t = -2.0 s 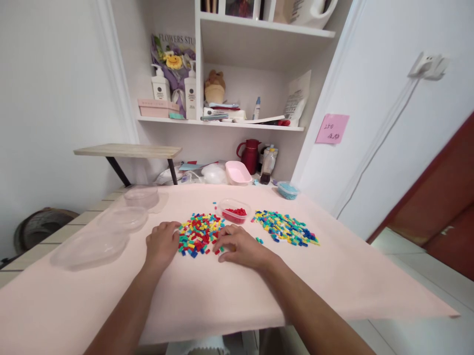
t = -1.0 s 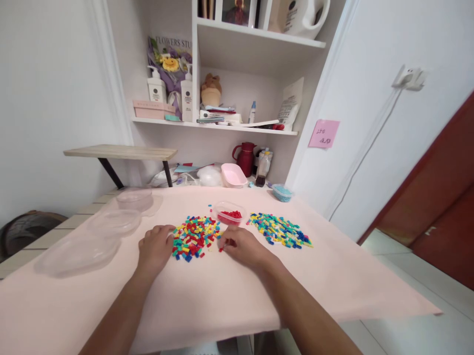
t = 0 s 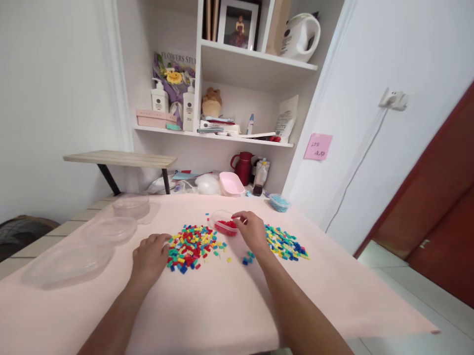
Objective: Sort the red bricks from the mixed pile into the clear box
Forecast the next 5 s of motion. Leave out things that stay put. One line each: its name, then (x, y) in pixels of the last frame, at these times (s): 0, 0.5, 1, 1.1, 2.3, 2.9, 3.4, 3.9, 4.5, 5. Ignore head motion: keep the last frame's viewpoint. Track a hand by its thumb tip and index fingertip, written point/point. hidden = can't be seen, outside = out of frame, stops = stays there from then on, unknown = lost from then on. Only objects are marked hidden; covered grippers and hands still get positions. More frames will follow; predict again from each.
small red brick: hidden hidden hidden hidden (208, 263) (213, 241) (229, 224) hidden hidden hidden
right hand: (234, 222)/(230, 221) (218, 244)/(209, 242) (222, 257)/(210, 251) (224, 256)/(211, 251) (211, 259)/(205, 262) (220, 241)/(214, 241) (235, 227)/(228, 226) (225, 248)/(212, 248) (224, 247)/(214, 247) (224, 247)/(217, 252)

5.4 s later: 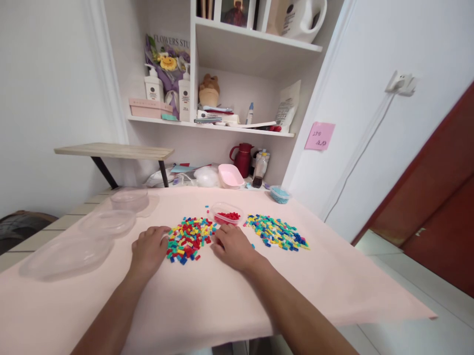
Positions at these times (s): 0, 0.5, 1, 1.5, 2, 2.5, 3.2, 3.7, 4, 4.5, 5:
small red brick: hidden hidden hidden hidden (208, 247) (221, 216) hidden hidden hidden hidden hidden
small red brick: hidden hidden hidden hidden hidden hidden hidden (213, 247) (213, 248) (213, 248) (220, 222)
right hand: (212, 247)/(216, 246) (250, 236)/(246, 237) (207, 250)/(195, 249) (209, 242)/(202, 246) (215, 250)/(208, 251) (225, 219)/(221, 220) (210, 245)/(199, 246) (220, 243)/(213, 245) (219, 246)/(214, 247) (220, 247)/(214, 247) (225, 224)/(221, 224)

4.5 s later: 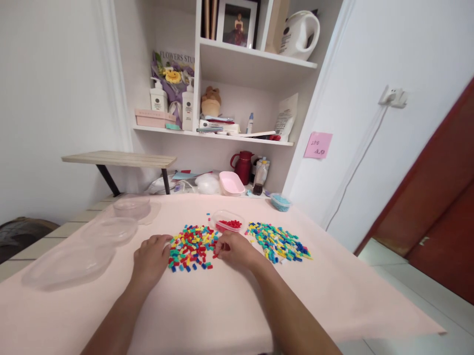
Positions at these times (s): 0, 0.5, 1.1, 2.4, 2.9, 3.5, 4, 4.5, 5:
small red brick: (216, 256) (222, 229) (232, 221) hidden hidden hidden hidden hidden hidden
small red brick: hidden hidden hidden (206, 269) (214, 259) (217, 260) (221, 234) hidden hidden
right hand: (223, 255)/(216, 256) (227, 231)/(224, 232) (235, 221)/(231, 223) (212, 267)/(206, 271) (220, 260)/(205, 262) (223, 261)/(210, 262) (225, 236)/(223, 238) (243, 216)/(240, 212) (224, 246)/(210, 249)

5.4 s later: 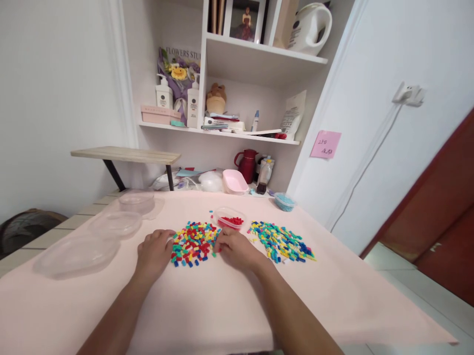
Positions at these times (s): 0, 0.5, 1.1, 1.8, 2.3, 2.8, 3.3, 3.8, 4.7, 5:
small red brick: hidden hidden hidden (219, 252) (218, 253) (222, 240) hidden hidden hidden hidden
small red brick: hidden hidden hidden hidden hidden (217, 253) (217, 253) (226, 249) (236, 220) hidden
right hand: (225, 248)/(214, 253) (220, 253)/(206, 257) (227, 248)/(213, 252) (227, 253)/(227, 253) (222, 262)/(228, 259) (227, 246)/(225, 246) (232, 243)/(219, 239) (234, 246)/(227, 244) (238, 223)/(234, 223) (245, 214)/(242, 212)

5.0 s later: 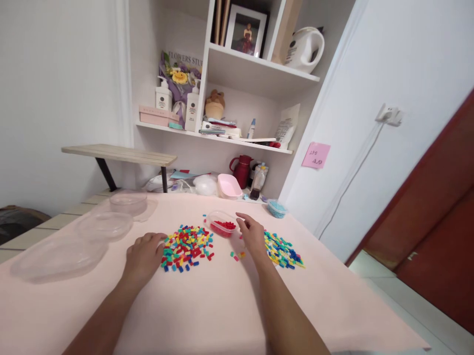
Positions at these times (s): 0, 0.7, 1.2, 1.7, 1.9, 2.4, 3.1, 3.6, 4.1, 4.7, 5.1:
small red brick: hidden hidden hidden hidden hidden hidden (209, 258) (209, 258) (207, 259) (226, 229) hidden
right hand: (239, 219)/(236, 217) (214, 249)/(209, 245) (217, 248)/(211, 249) (235, 220)/(232, 220) (239, 218)/(235, 216) (217, 257)/(212, 255) (236, 219)/(234, 221) (218, 244)/(216, 246) (211, 264)/(212, 261) (225, 231)/(227, 236) (221, 240)/(215, 242)

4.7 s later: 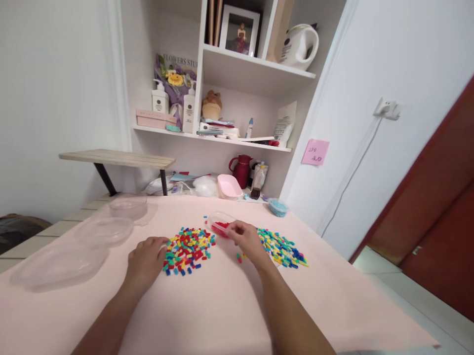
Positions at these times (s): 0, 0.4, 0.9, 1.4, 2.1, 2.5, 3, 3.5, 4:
small red brick: hidden hidden (216, 249) (218, 234) (222, 224) hidden hidden hidden hidden
right hand: (225, 232)/(227, 237) (222, 241)/(216, 243) (222, 251)/(215, 248) (222, 236)/(218, 237) (228, 228)/(221, 228) (216, 250)/(205, 252) (219, 248)/(208, 251) (219, 251)/(212, 252) (221, 236)/(218, 237)

